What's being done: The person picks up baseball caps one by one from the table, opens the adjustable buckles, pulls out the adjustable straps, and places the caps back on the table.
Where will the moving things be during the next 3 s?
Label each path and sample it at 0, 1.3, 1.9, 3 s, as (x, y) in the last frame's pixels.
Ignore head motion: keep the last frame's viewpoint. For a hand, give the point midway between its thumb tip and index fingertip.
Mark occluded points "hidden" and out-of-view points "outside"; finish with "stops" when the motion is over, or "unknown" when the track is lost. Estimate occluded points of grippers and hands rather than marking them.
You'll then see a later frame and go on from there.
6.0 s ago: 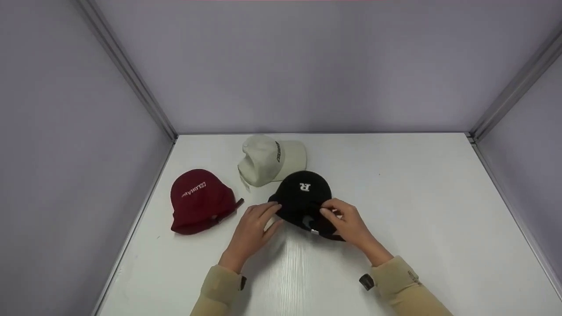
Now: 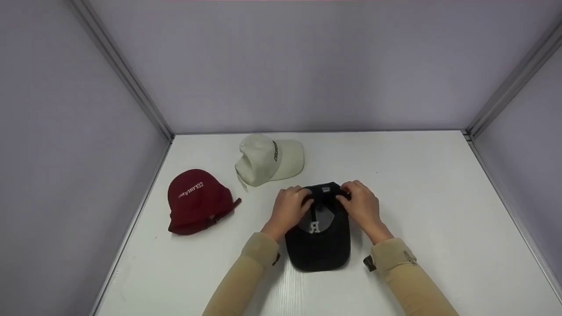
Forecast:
black baseball cap with white R: (318, 228) (315, 235) stops
left hand: (310, 196) (316, 186) (314, 185) (311, 190)
right hand: (338, 192) (323, 187) (318, 194) (322, 193)

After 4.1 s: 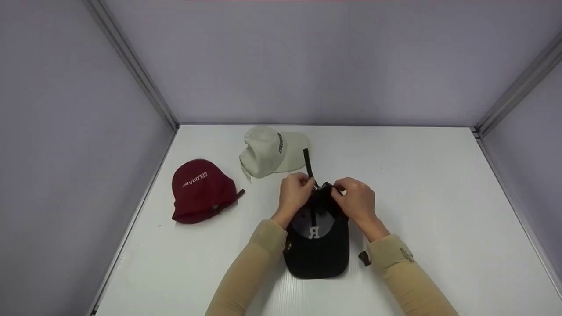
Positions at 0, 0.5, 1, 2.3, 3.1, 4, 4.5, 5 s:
left hand: (312, 182) (318, 191) (314, 196) (312, 194) (311, 190) (299, 185) (295, 180) (296, 187)
right hand: (333, 187) (335, 187) (335, 187) (332, 183) (338, 179) stops

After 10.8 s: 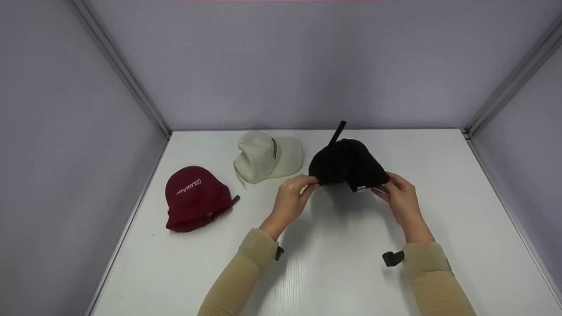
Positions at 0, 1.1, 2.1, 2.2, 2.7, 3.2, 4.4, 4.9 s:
black baseball cap with white R: (347, 163) (345, 180) (341, 179) (341, 179) (340, 178) (347, 176) (380, 159) (382, 157)
left hand: (317, 184) (322, 200) (325, 214) (325, 214) (327, 219) (339, 222) (355, 215) (357, 215)
right hand: (378, 176) (386, 190) (367, 187) (361, 188) (346, 187) (355, 186) (392, 168) (393, 164)

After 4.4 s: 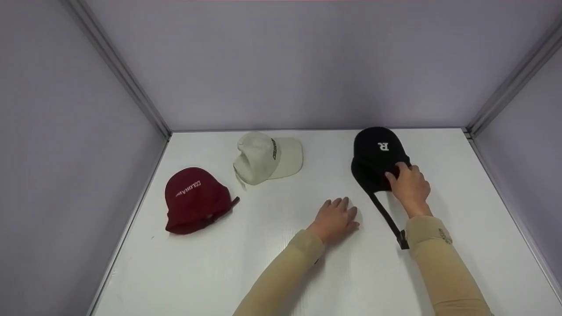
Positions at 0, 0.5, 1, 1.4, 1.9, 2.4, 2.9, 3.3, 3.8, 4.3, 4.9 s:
left hand: (356, 216) (358, 216) (343, 215) (324, 214) (296, 209) (268, 195) (256, 173) (257, 165) (257, 169) (257, 174) (269, 181)
right hand: (392, 169) (394, 165) (371, 174) (350, 185) (333, 193) (320, 195) (311, 191) (303, 191) (305, 194) (301, 194) (295, 187)

